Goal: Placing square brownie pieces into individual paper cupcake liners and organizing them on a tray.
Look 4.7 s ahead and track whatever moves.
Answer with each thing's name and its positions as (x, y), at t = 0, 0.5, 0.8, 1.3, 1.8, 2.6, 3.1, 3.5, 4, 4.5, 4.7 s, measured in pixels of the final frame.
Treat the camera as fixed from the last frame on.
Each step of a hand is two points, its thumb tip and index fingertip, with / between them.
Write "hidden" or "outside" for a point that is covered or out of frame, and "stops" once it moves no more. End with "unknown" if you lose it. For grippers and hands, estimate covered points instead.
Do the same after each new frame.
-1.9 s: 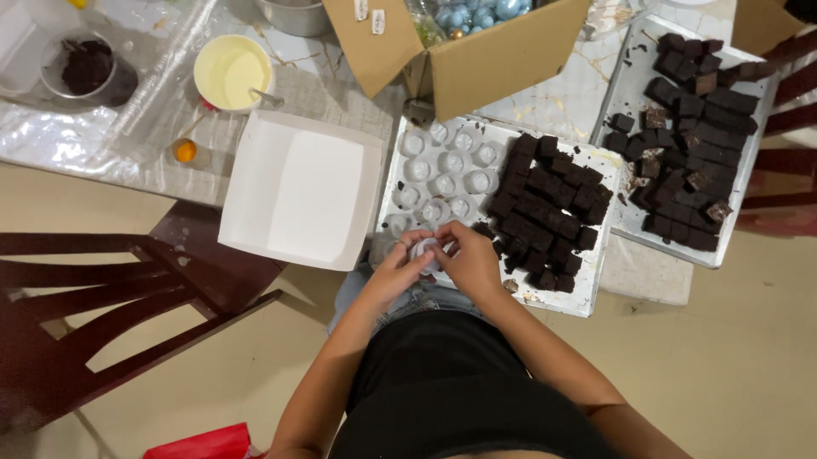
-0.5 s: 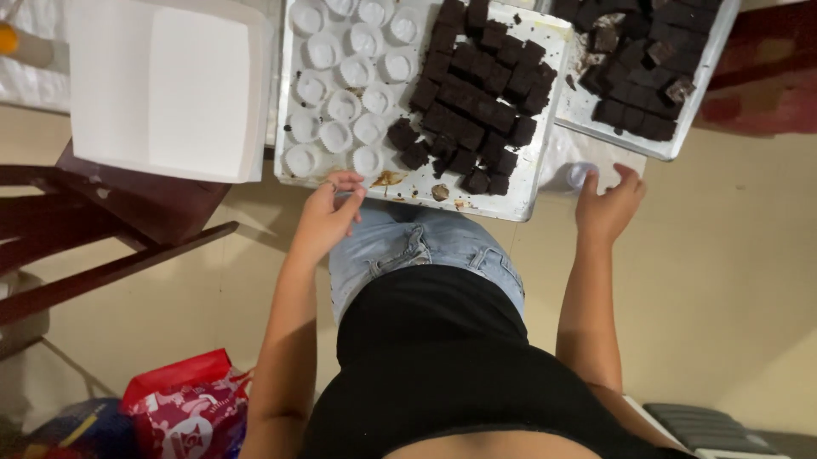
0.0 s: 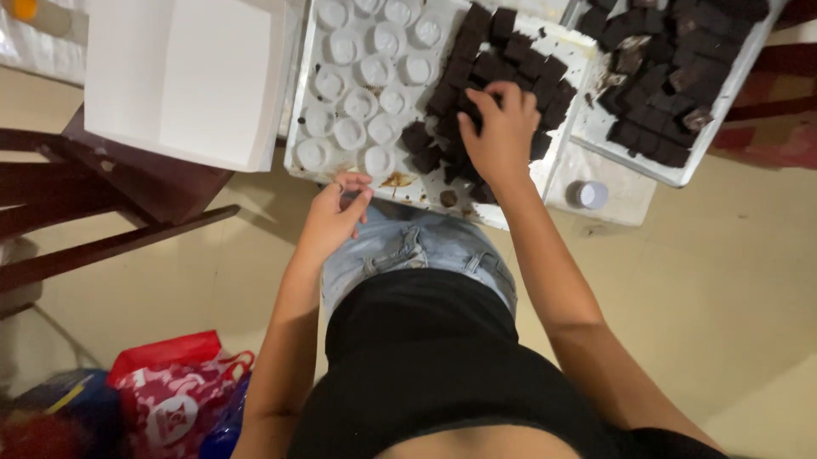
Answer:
square brownie piece: hidden hidden hidden hidden hidden hidden (498, 116) (490, 118) (434, 78) (424, 87) (424, 84)
left hand: (369, 194)/(367, 184) (351, 185)/(352, 173) (337, 175)/(338, 164) (340, 167)/(344, 157) (400, 118)/(401, 106) (381, 127)/(385, 113) (411, 98)/(416, 80) (412, 93)/(411, 73) (409, 92)/(404, 94) (407, 104)/(403, 102) (407, 113)/(407, 104)
right hand: (465, 117)/(472, 94) (450, 129)/(464, 105) (450, 143)/(461, 112) (451, 145)/(473, 124) (480, 117)/(506, 95) (538, 104)/(529, 129) (484, 126)/(510, 117) (483, 135)/(506, 126) (440, 103)/(455, 70) (434, 108)/(442, 80) (433, 105)/(444, 78)

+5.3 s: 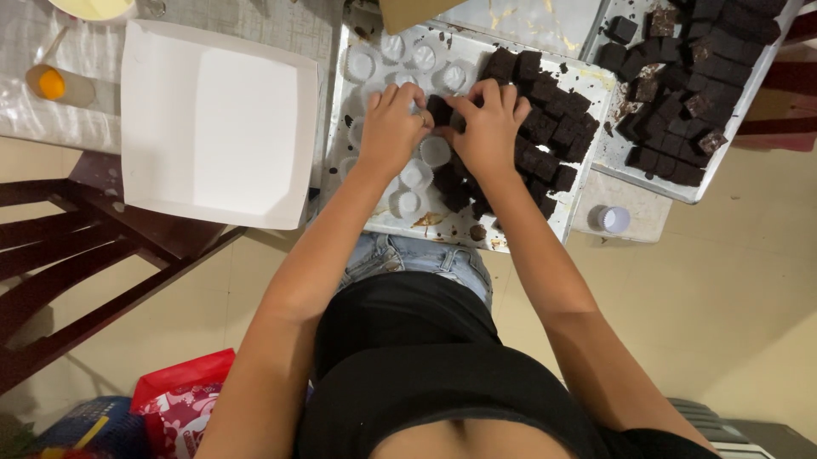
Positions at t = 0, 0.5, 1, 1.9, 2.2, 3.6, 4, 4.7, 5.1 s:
square brownie piece: hidden (509, 66) (511, 63) (508, 58) (527, 65) (475, 74) (472, 73) (479, 74) (479, 74)
left hand: (425, 135)/(425, 131) (402, 149)/(396, 134) (373, 162)/(369, 150) (365, 163)/(368, 152) (360, 164)/(362, 153) (353, 170)/(354, 158) (354, 171)/(356, 159) stops
right hand: (444, 132)/(449, 103) (512, 80)/(519, 63) (500, 70)/(527, 56) (493, 70)/(521, 67) (509, 70)/(535, 54) (477, 89)/(485, 63) (478, 92)/(481, 58) (521, 74)/(540, 64) (509, 69)/(540, 67)

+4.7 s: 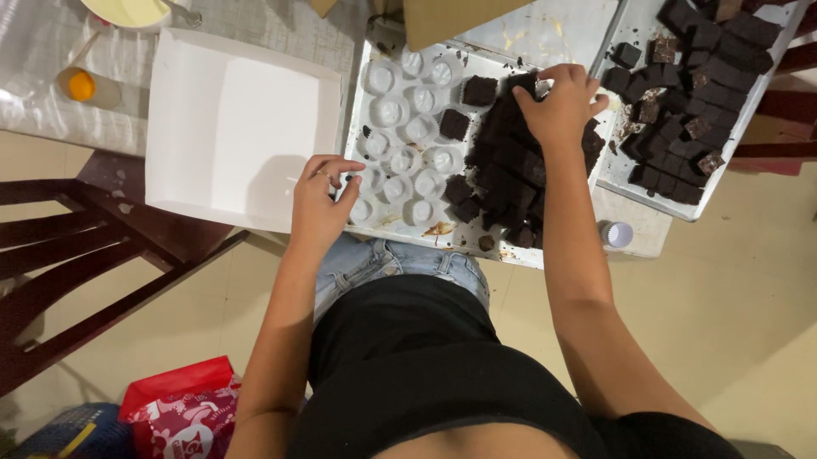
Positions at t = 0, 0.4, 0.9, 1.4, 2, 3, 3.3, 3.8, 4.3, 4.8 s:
square brownie piece: (522, 87) (521, 84) (456, 68) (449, 66) (443, 68) stops
right hand: (519, 93)/(538, 83) (508, 87)/(538, 86) (459, 91)/(471, 59) (462, 84)/(462, 54) (449, 89)/(452, 51) (497, 125)/(531, 119) (487, 122)/(522, 117) (492, 116)/(526, 105) (508, 107)/(520, 86) (507, 102)/(526, 74)

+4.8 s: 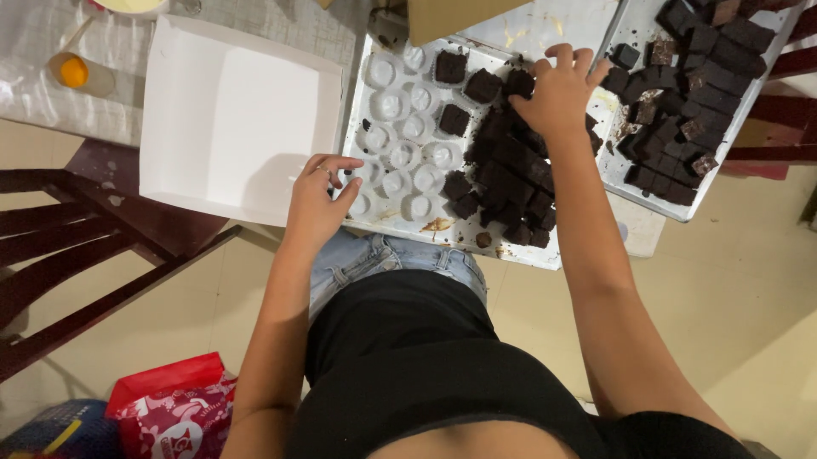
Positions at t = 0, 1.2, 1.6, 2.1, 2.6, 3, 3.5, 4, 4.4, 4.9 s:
square brownie piece: (483, 85) (507, 100) (475, 96) (476, 89) (478, 86) (475, 86) stops
left hand: (359, 184)/(360, 165) (369, 174)/(371, 157) (372, 175)/(373, 158) (384, 162)/(388, 144) (457, 93)/(451, 87) (456, 92)/(445, 78) (452, 92)/(440, 80) (452, 91)/(445, 85) (431, 115)/(428, 112) (361, 159)/(367, 152)
right hand: (510, 100)/(531, 73) (525, 100)/(530, 96) (484, 107)/(495, 96) (479, 107)/(483, 77) (485, 105)/(484, 74) (482, 103)/(481, 73) (483, 98)/(487, 70) (472, 106)/(479, 73) (528, 73)/(549, 54) (513, 80)/(540, 62)

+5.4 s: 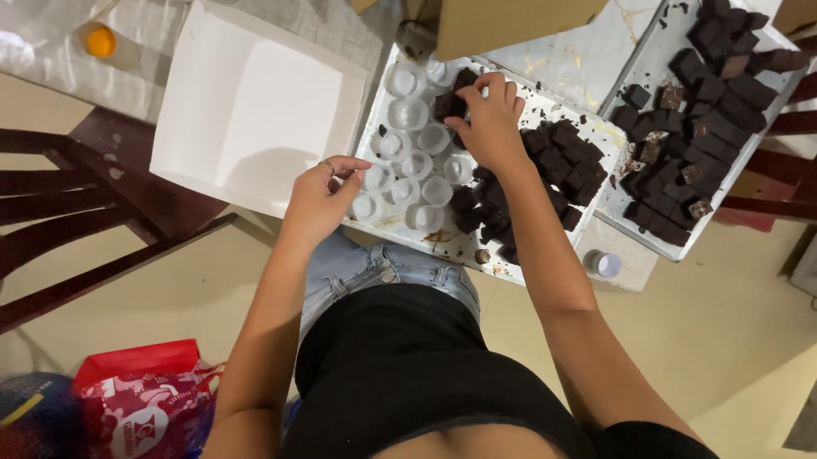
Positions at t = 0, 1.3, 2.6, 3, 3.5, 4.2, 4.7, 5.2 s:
square brownie piece: hidden hidden (526, 121) (518, 93) (457, 70) (437, 72) stops
left hand: (362, 176)/(368, 166) (359, 184)/(364, 174) (355, 180)/(359, 170) (453, 83)/(453, 48) (412, 66)/(437, 18) (410, 62)/(445, 9) (400, 98)/(423, 63) (351, 161)/(362, 131)
right hand: (449, 125)/(459, 97) (439, 115)/(445, 96) (515, 127)/(548, 121) (507, 105)/(531, 101) (449, 85)/(469, 69) (441, 92)/(455, 64) (471, 111)/(481, 93) (546, 138)/(551, 124)

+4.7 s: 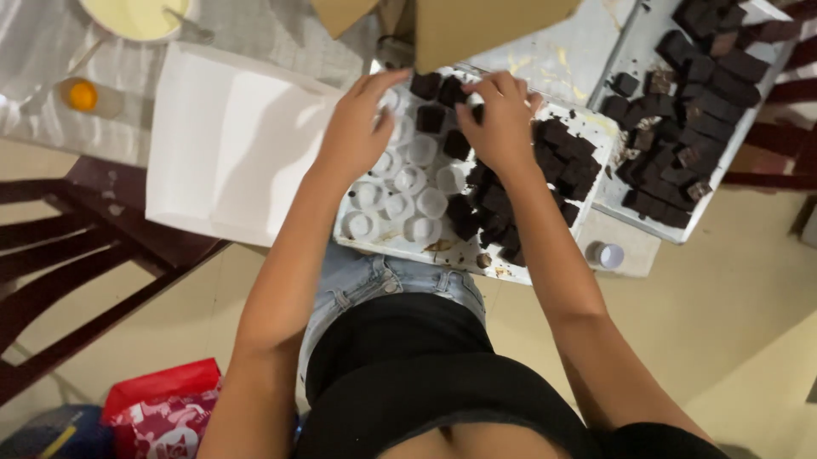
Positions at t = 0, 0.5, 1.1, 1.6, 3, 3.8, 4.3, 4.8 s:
square brownie piece: hidden (523, 133) (526, 128) (411, 87) (382, 106) stops
square brownie piece: hidden hidden hidden hidden hidden (496, 146) (483, 147) (477, 148)
left hand: (388, 109)/(406, 72) (345, 177)/(353, 147) (342, 185)/(350, 155) (337, 195)/(345, 165) (346, 182)/(352, 156) (360, 188)/(369, 168) (349, 198)/(356, 178) (347, 199)/(352, 180)
right hand: (460, 112)/(468, 93) (539, 131)/(542, 116) (529, 144)/(540, 114) (422, 105)/(418, 68) (419, 117)/(386, 88) (487, 164)/(508, 138) (480, 166)/(498, 141) (474, 172)/(488, 136)

